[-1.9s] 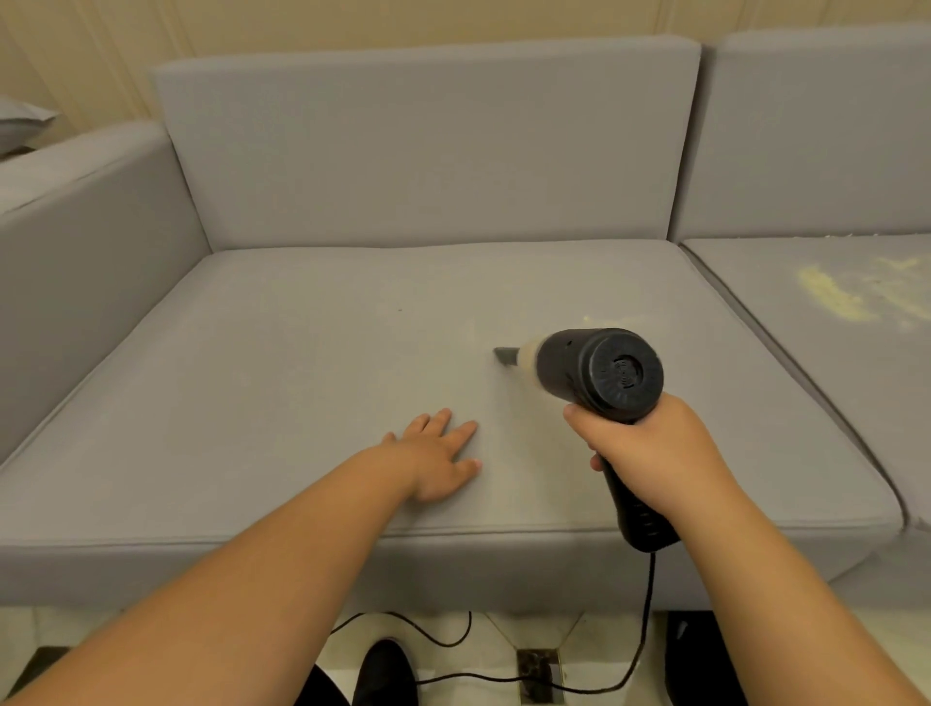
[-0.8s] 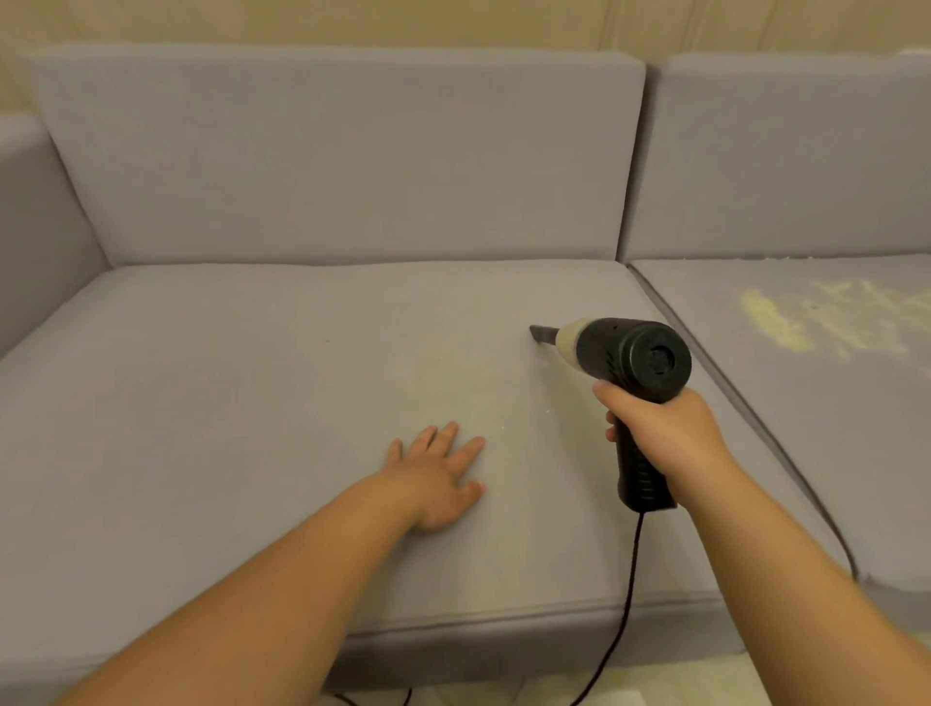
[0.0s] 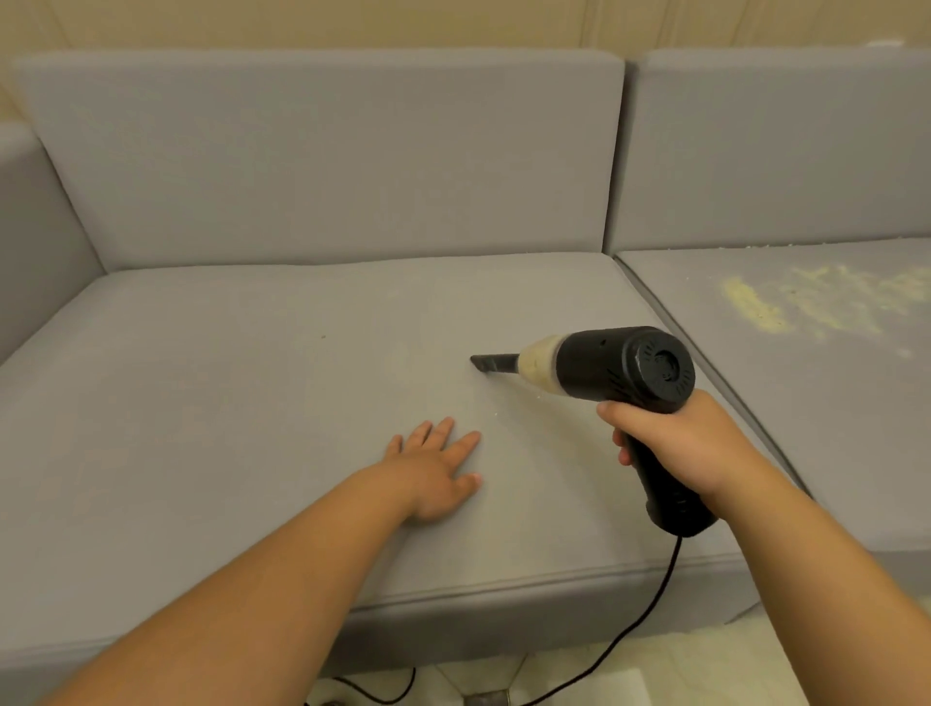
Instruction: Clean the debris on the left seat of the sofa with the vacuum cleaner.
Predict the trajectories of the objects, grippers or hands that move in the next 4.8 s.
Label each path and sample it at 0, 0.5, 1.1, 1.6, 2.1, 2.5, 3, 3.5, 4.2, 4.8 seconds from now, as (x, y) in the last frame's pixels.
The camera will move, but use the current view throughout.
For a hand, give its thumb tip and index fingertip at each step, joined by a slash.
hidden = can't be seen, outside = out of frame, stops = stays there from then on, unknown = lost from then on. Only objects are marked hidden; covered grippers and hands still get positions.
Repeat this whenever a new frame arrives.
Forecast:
black corded handheld vacuum cleaner: (626, 374) (720, 358) (693, 344) (675, 362) (664, 391) (646, 415) (666, 436) (711, 428) (767, 448) (652, 446)
left hand: (477, 472)/(474, 427) (478, 472)/(476, 430) (476, 474)/(476, 430) (480, 474)/(476, 431) (484, 474)/(477, 428) (477, 507)/(465, 456) (476, 530)/(467, 469) (487, 533)/(480, 472) (511, 536)/(507, 473) (433, 523)/(424, 456)
right hand: (600, 411)/(611, 425) (678, 371)/(690, 379) (654, 361)/(662, 370) (645, 399)/(652, 401) (638, 436)/(645, 437) (620, 468)/(629, 469) (638, 487)/(644, 487) (666, 463)/(680, 469) (713, 475)/(722, 476) (610, 486)/(621, 490)

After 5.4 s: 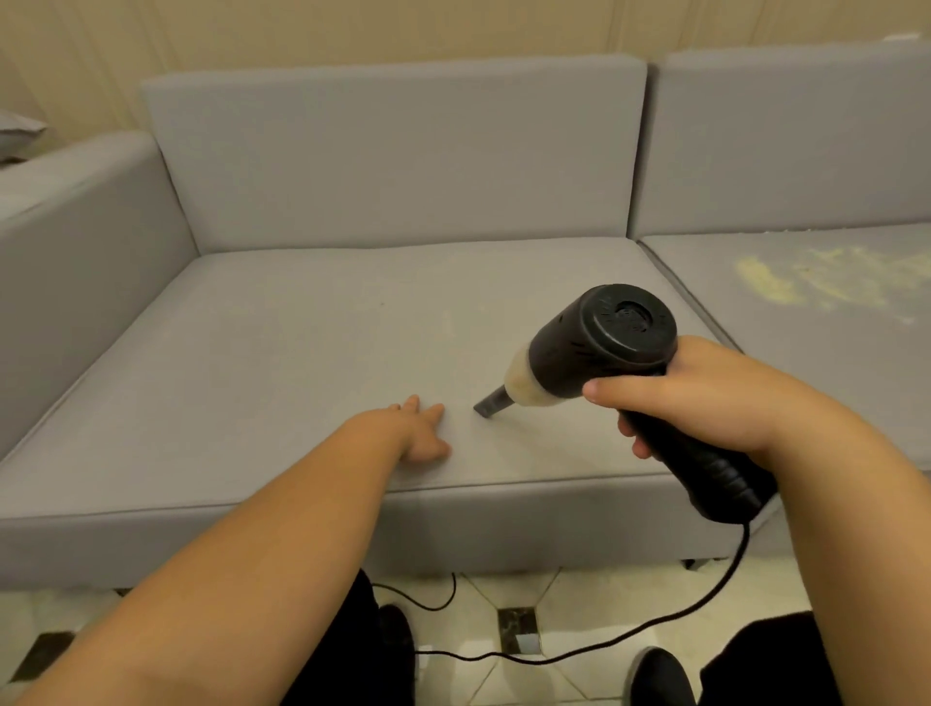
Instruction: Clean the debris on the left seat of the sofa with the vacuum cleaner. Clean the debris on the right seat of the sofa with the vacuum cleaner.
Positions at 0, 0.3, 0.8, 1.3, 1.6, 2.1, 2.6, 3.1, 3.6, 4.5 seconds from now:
black corded handheld vacuum cleaner: (604, 351) (626, 342) (663, 286) (613, 283) (695, 271) outside outside (897, 212) (895, 217) outside
left hand: (444, 446)/(435, 402) (460, 446)/(450, 401) (559, 410)/(556, 374) (584, 397)/(572, 365) (630, 385)/(607, 355) (781, 377)/(765, 344) (829, 344)/(796, 324) (816, 354)/(788, 335) (826, 350)/(791, 324) (883, 353)/(836, 328)
right hand: (583, 388)/(598, 399) (602, 383)/(618, 394) (639, 304)/(648, 308) (609, 311)/(618, 322) (683, 296)/(691, 302) (910, 272)/(916, 278) (926, 226)/(928, 232) (881, 228)/(880, 235) (880, 232)/(879, 239) (924, 238)/(922, 245)

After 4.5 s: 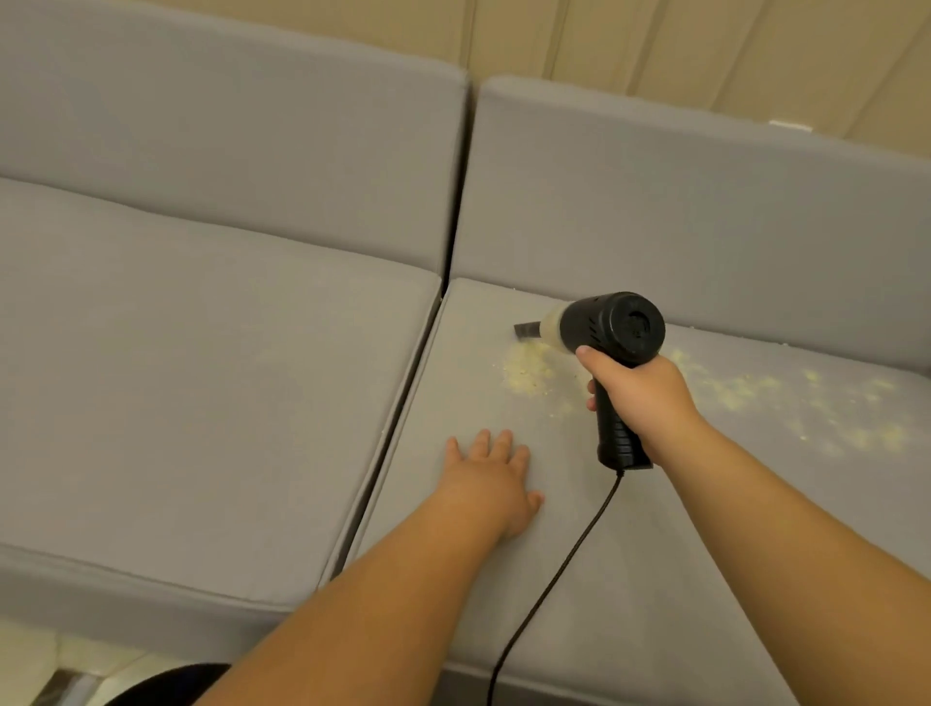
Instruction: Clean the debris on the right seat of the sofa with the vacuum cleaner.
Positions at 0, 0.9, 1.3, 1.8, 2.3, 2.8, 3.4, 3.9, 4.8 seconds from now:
black corded handheld vacuum cleaner: (611, 336) (650, 365) (615, 355) (618, 344) (669, 383) (655, 367) (672, 390) (654, 381) (664, 367)
left hand: (537, 485)/(522, 437) (518, 469)/(507, 426) (521, 474)/(509, 427) (512, 472)/(506, 429) (509, 481)/(506, 432) (495, 493)/(496, 443) (508, 483)/(501, 435) (509, 489)/(504, 437) (503, 503)/(494, 447)
right hand: (581, 350)/(590, 360) (620, 378)/(624, 394) (586, 368)/(589, 383) (589, 352)/(594, 368) (633, 390)/(638, 402) (623, 373)/(632, 383) (635, 399)/(644, 420) (620, 393)/(624, 406) (633, 380)/(639, 390)

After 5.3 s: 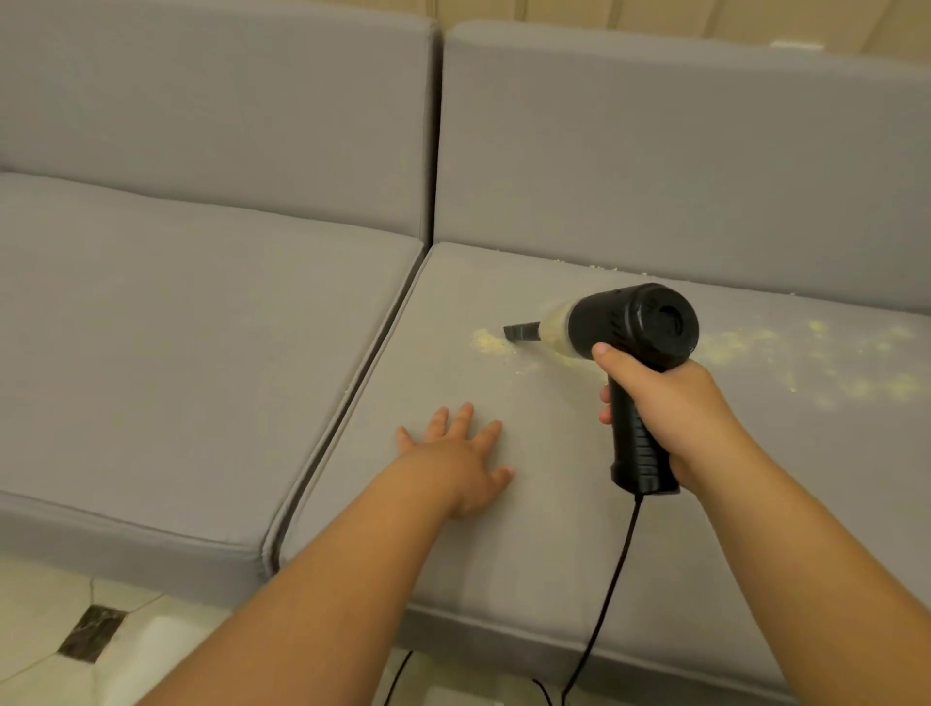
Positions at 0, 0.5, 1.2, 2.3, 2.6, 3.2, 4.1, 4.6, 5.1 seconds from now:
black corded handheld vacuum cleaner: (631, 333) (624, 342) (592, 356) (620, 364) (616, 362) (709, 384) (689, 384) (775, 412) (839, 455)
left hand: (509, 464)/(497, 415) (484, 491)/(474, 438) (481, 496)/(464, 430) (467, 496)/(464, 427) (467, 497)/(466, 427) (466, 491)/(464, 425) (489, 477)/(483, 420) (525, 477)/(518, 424) (613, 504)/(605, 447)
right hand: (595, 346)/(603, 359) (591, 361)/(598, 376) (560, 378)/(567, 396) (587, 387)/(595, 407) (583, 386)/(592, 406) (667, 409)/(679, 439) (653, 410)/(659, 430) (734, 443)/(744, 472) (796, 490)/(803, 517)

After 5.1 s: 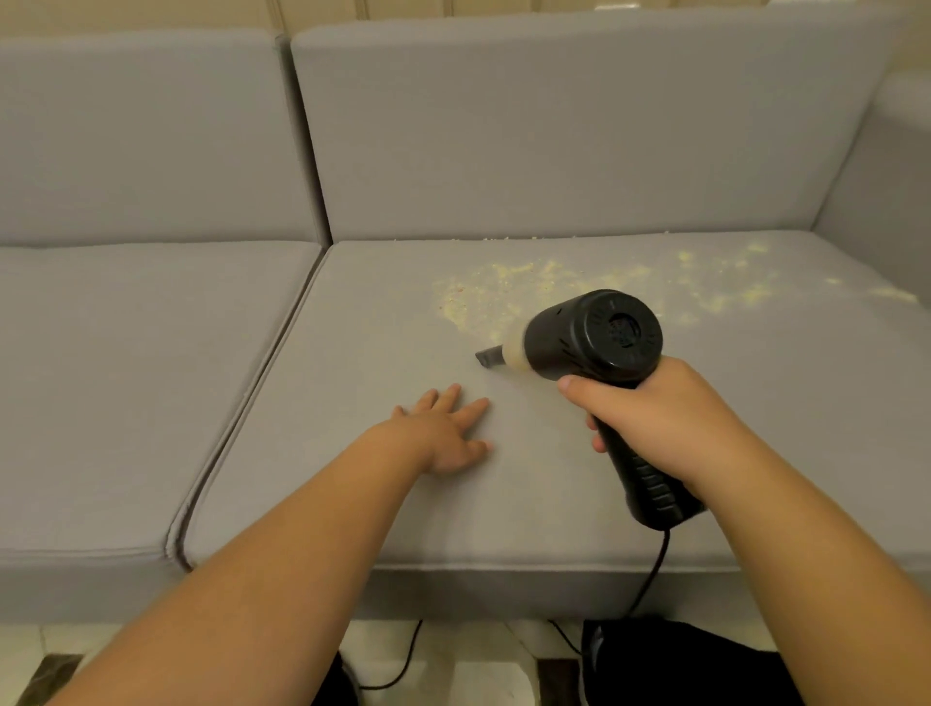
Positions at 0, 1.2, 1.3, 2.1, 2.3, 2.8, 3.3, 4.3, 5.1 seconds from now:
black corded handheld vacuum cleaner: (594, 346) (555, 309) (561, 319) (577, 301) (551, 299) (555, 283) (561, 294) (544, 280) (541, 282)
left hand: (487, 441)/(483, 395) (474, 423)/(467, 382) (465, 423)/(457, 381) (465, 398)/(454, 363) (460, 395)/(450, 358) (457, 383)/(446, 349) stops
right hand: (565, 382)/(580, 404) (535, 348)/(548, 359) (543, 363)/(560, 373) (557, 334)/(569, 347) (532, 333)/(546, 346) (538, 316)/(549, 329) (543, 328)/(560, 345) (523, 300)/(535, 309) (515, 306)/(529, 317)

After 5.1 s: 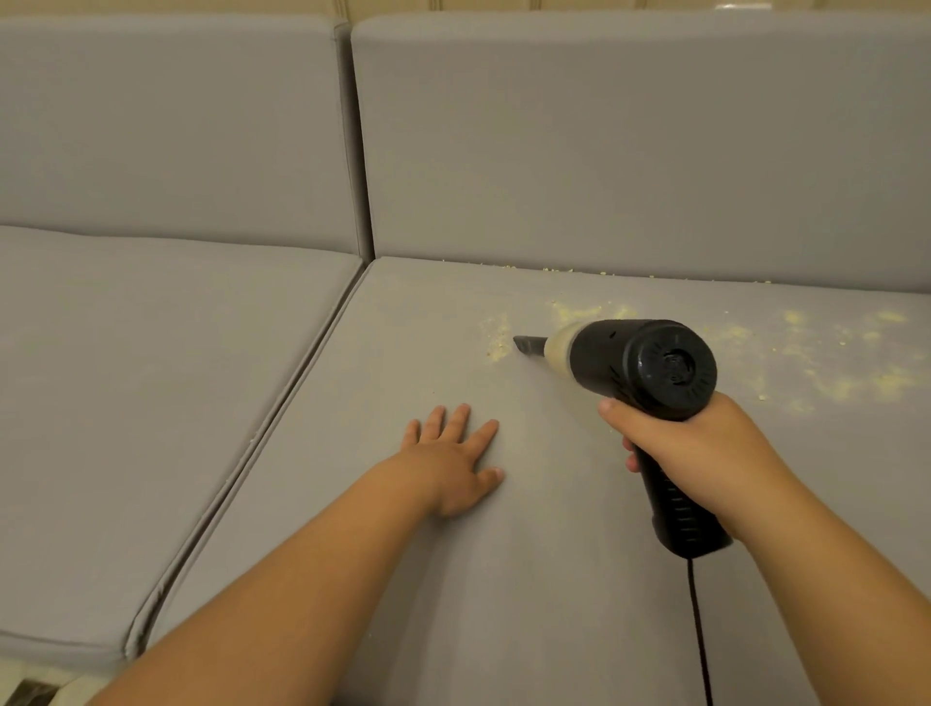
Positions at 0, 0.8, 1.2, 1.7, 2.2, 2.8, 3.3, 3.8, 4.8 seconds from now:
black corded handheld vacuum cleaner: (642, 374) (588, 352) (608, 355) (634, 354) (636, 359) (639, 372) (675, 360) (712, 320) (690, 317)
left hand: (500, 467)/(493, 416) (478, 463)/(474, 416) (483, 463)/(477, 414) (483, 462)/(477, 413) (486, 464)/(478, 413) (486, 468)/(481, 412) (505, 447)/(488, 453) (567, 421)/(561, 378) (579, 417)/(570, 378)
right hand: (601, 402)/(618, 417) (554, 377)/(565, 388) (578, 383)/(590, 399) (603, 390)/(613, 408) (603, 396)/(613, 415) (608, 414)/(623, 434) (641, 403)/(649, 419) (675, 349)/(681, 369) (645, 325)/(653, 344)

